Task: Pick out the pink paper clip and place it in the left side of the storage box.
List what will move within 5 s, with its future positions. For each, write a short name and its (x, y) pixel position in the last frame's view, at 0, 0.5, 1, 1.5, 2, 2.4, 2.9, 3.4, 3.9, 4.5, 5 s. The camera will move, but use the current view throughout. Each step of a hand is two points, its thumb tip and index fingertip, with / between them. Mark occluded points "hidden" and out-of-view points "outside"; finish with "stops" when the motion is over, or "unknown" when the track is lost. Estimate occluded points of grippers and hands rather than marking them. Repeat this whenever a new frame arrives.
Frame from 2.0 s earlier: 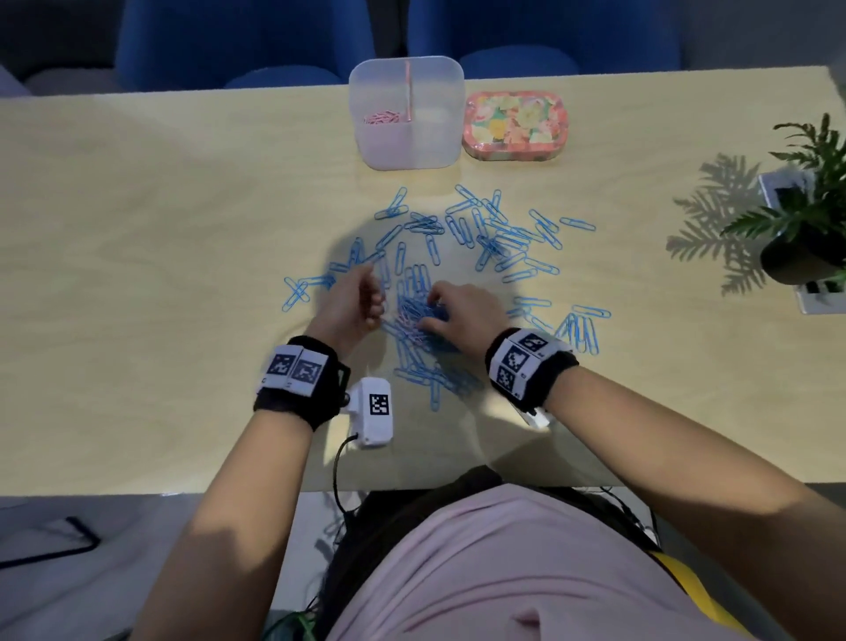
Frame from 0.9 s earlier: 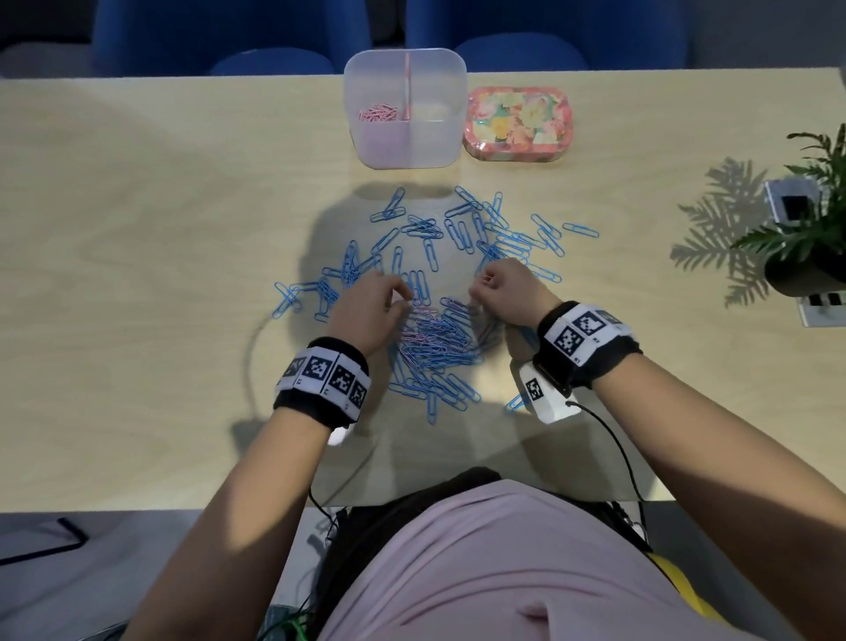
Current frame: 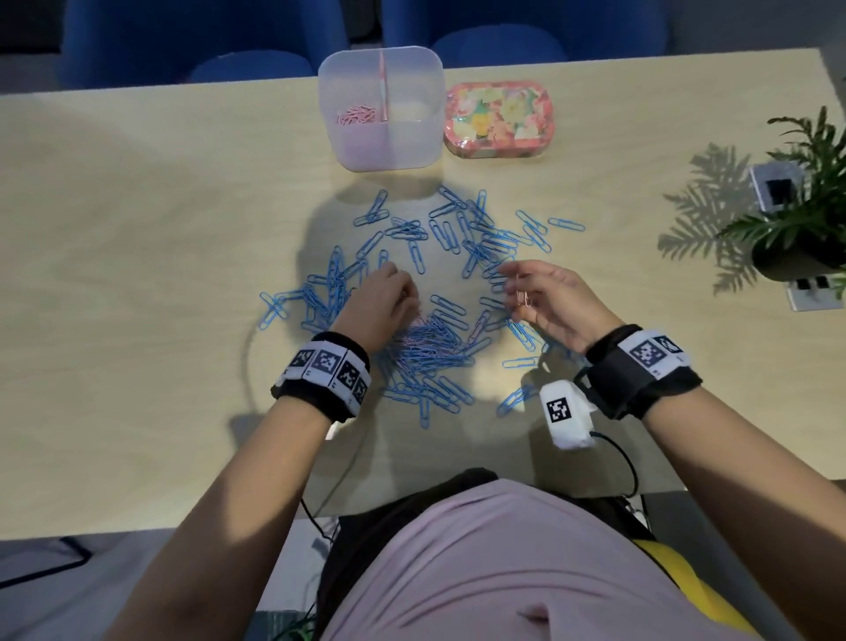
left hand: (414, 293)/(409, 294) (400, 266)/(396, 283) (363, 265)/(376, 269) (390, 284)/(390, 280) (380, 261)/(378, 272) (382, 275)/(386, 288) (411, 321)/(406, 315) (389, 279)/(405, 285) (413, 309)/(415, 307) (420, 302)/(402, 296) (412, 289)/(389, 307)
right hand: (510, 284)/(501, 276) (488, 315)/(487, 318) (484, 288)/(477, 289) (472, 291)/(472, 291) (474, 289)/(482, 301) (500, 294)/(496, 288) (428, 348)/(437, 339) (473, 314)/(472, 308) (488, 302)/(504, 305) (511, 287)/(504, 281) (486, 343)/(498, 343)

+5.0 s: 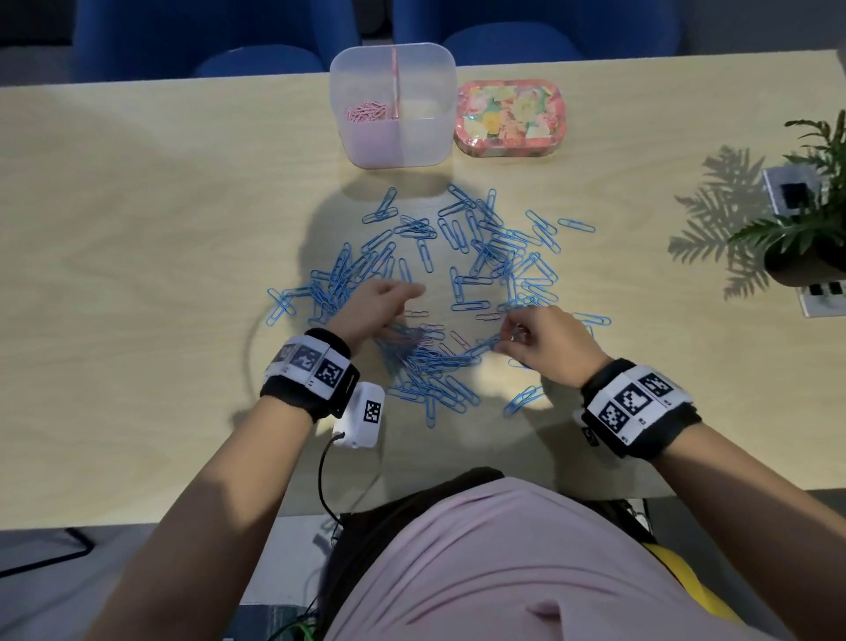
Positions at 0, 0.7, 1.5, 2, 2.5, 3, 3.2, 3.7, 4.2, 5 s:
small bunch of pink paper clips: hidden hidden hidden hidden (414, 345) (414, 345) (414, 345) (414, 345) (425, 344) (476, 323)
left hand: (420, 288)/(397, 305) (438, 319)/(428, 317) (423, 315)/(416, 305) (412, 301)/(410, 303) (370, 70)/(369, 77) (368, 145)/(372, 132) (395, 323)/(397, 311) (400, 335)/(396, 330) (381, 325)/(382, 324) (393, 325)/(384, 333)
right hand: (494, 343)/(505, 343) (484, 318)/(478, 312) (473, 279)/(470, 285) (394, 52)/(377, 67) (419, 57)/(410, 58) (447, 309)/(439, 308) (416, 352)/(415, 335) (486, 312)/(479, 313) (439, 342)/(442, 339) (425, 323)/(430, 320)

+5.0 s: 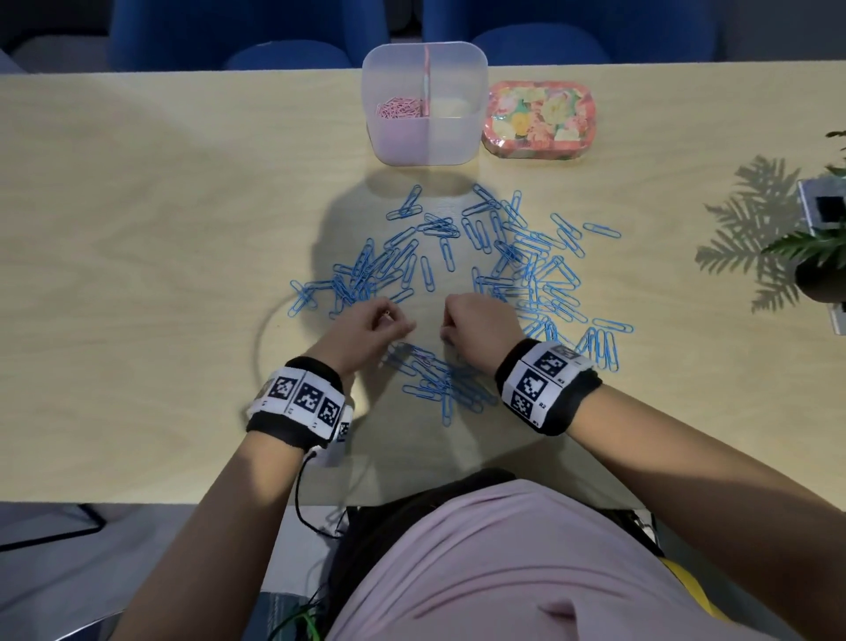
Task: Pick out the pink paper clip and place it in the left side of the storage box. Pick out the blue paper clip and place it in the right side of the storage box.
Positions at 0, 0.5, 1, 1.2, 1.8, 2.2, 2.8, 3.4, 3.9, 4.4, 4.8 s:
small bunch of pink paper clips: (499, 324) (535, 312) (517, 240) (510, 210) (487, 117) hidden hidden hidden hidden hidden hidden
bunch of blue paper clips: hidden hidden hidden hidden hidden hidden (434, 280) (397, 299) (437, 274) (459, 86) (455, 107)
bunch of blue paper clips: hidden hidden hidden hidden hidden hidden hidden hidden (404, 287) (426, 135) hidden
left hand: (414, 322)/(404, 330) (411, 331)/(409, 326) (435, 311)/(425, 312) (422, 171)/(415, 174) (387, 128)/(386, 94) (319, 307)/(303, 285) (363, 343)/(328, 296) (389, 310)/(384, 279) (413, 293)/(412, 272) (435, 147)/(423, 135) (449, 67)/(448, 83)
right hand: (444, 322)/(450, 319) (535, 305)/(520, 302) (486, 343)/(494, 342) (504, 318)/(511, 320) (481, 103)/(469, 99) (397, 62)/(395, 67) (451, 264)/(423, 257) (401, 320)/(392, 284) (438, 276)/(436, 269) (458, 101)/(463, 99) (490, 66)/(478, 67)

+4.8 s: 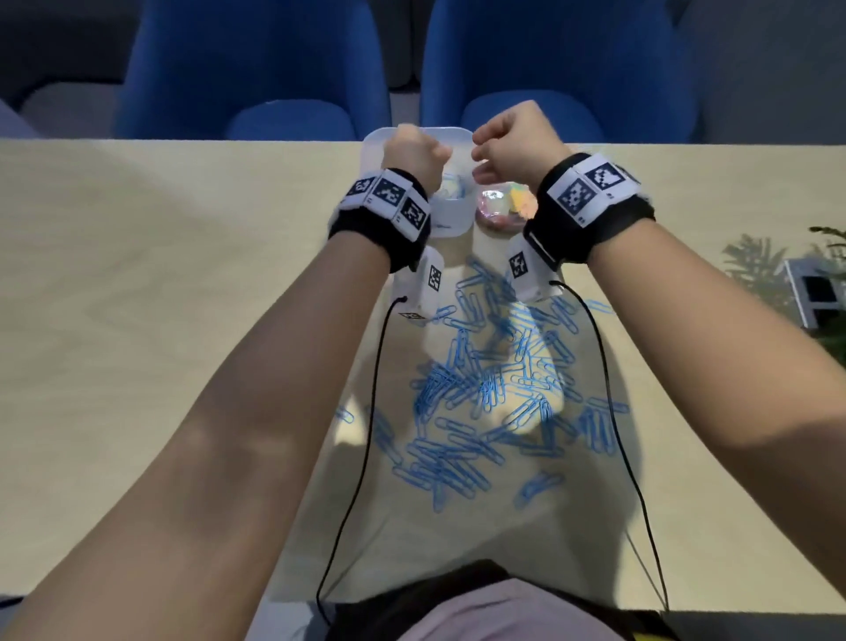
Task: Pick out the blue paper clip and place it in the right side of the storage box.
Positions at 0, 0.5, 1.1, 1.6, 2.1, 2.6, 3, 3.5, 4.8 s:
bunch of blue paper clips: hidden (433, 311) (443, 319) (435, 326) (453, 197) hidden hidden hidden hidden
bunch of blue paper clips: hidden (467, 306) (473, 319) (458, 158) hidden hidden hidden hidden hidden
left hand: (445, 154)/(443, 169) (417, 328)/(421, 287) (429, 316)/(427, 310) (421, 322)/(418, 309) (440, 204)/(438, 196) (407, 218)/(404, 215) (351, 408)/(324, 380) (390, 455)/(384, 359) (433, 198)/(429, 189)
right hand: (484, 156)/(473, 157) (460, 279)/(471, 275) (478, 318)/(477, 317) (458, 148)/(463, 140) (514, 267)/(496, 262) (473, 263)/(462, 261) (444, 302)/(428, 282) (440, 411)/(422, 348) (522, 195)/(494, 193)

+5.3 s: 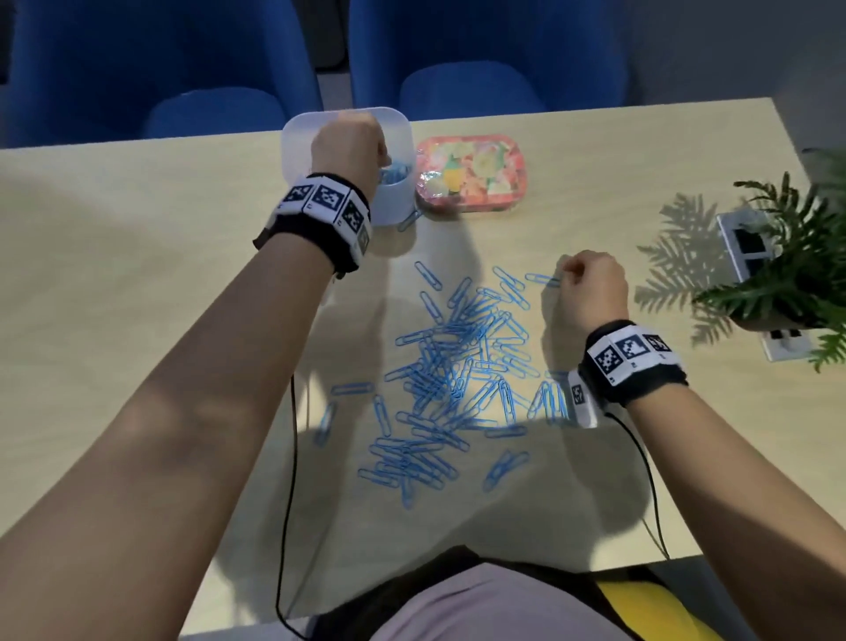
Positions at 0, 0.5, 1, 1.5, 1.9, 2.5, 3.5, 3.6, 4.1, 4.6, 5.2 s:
bunch of blue paper clips: hidden hidden (461, 321) (439, 336) (464, 250) hidden hidden hidden hidden hidden hidden
bunch of blue paper clips: hidden hidden hidden (417, 339) (399, 331) (370, 157) hidden hidden hidden hidden hidden
bunch of blue paper clips: hidden hidden hidden hidden hidden hidden (466, 350) (465, 349) (461, 360) (430, 208) hidden
bunch of blue paper clips: hidden hidden hidden hidden hidden hidden hidden hidden (429, 362) (397, 333) (384, 109)
left hand: (377, 154)/(370, 150) (436, 260)/(417, 224) (451, 329)/(419, 268) (416, 338)/(420, 327) (397, 332)/(395, 325) (357, 161)/(355, 159) (464, 370)/(452, 342) (448, 368)/(437, 322) (425, 356)/(429, 349) (401, 337)/(403, 328) (383, 104)/(382, 95)
right hand: (574, 276)/(563, 272) (500, 300)/(484, 291) (466, 321)/(490, 290) (450, 337)/(435, 326) (444, 239)/(438, 225) (399, 137)/(404, 142) (471, 357)/(472, 332) (460, 366)/(478, 315) (453, 368)/(451, 364) (415, 193)/(424, 186) (458, 163)/(443, 170)

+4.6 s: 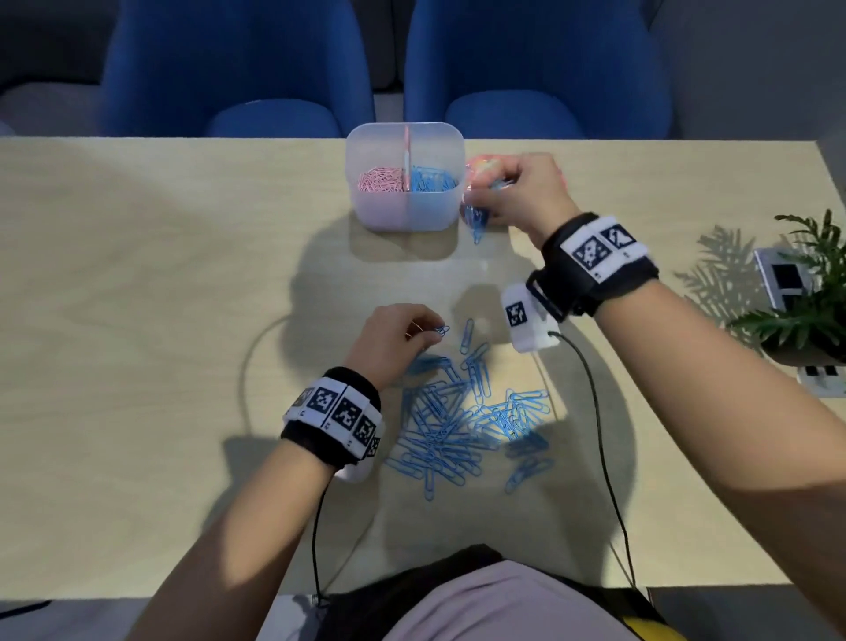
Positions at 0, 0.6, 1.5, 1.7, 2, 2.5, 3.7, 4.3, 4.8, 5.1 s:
bunch of blue paper clips: (434, 330) (443, 124) hidden hidden hidden hidden hidden hidden hidden hidden
bunch of blue paper clips: hidden hidden (502, 400) (496, 395) (495, 398) (489, 381) (444, 163) hidden hidden hidden
bunch of blue paper clips: hidden hidden hidden hidden hidden hidden (436, 388) (436, 388) (461, 374) (460, 380)
left hand: (437, 334)/(439, 326) (444, 118)/(443, 111) (509, 412)/(493, 360) (493, 436)/(485, 335) (490, 438)/(488, 365) (473, 377)/(481, 371) (435, 166)/(425, 185) (464, 272)/(448, 248) (475, 411)/(476, 344) (450, 417)/(467, 349)
right hand: (466, 200)/(476, 193) (510, 175)/(493, 181) (500, 446)/(516, 385) (508, 439)/(529, 357) (482, 449)/(507, 361) (499, 390)/(488, 369) (503, 179)/(488, 186) (523, 451)/(532, 412) (502, 400)/(502, 370) (482, 445)/(516, 363)

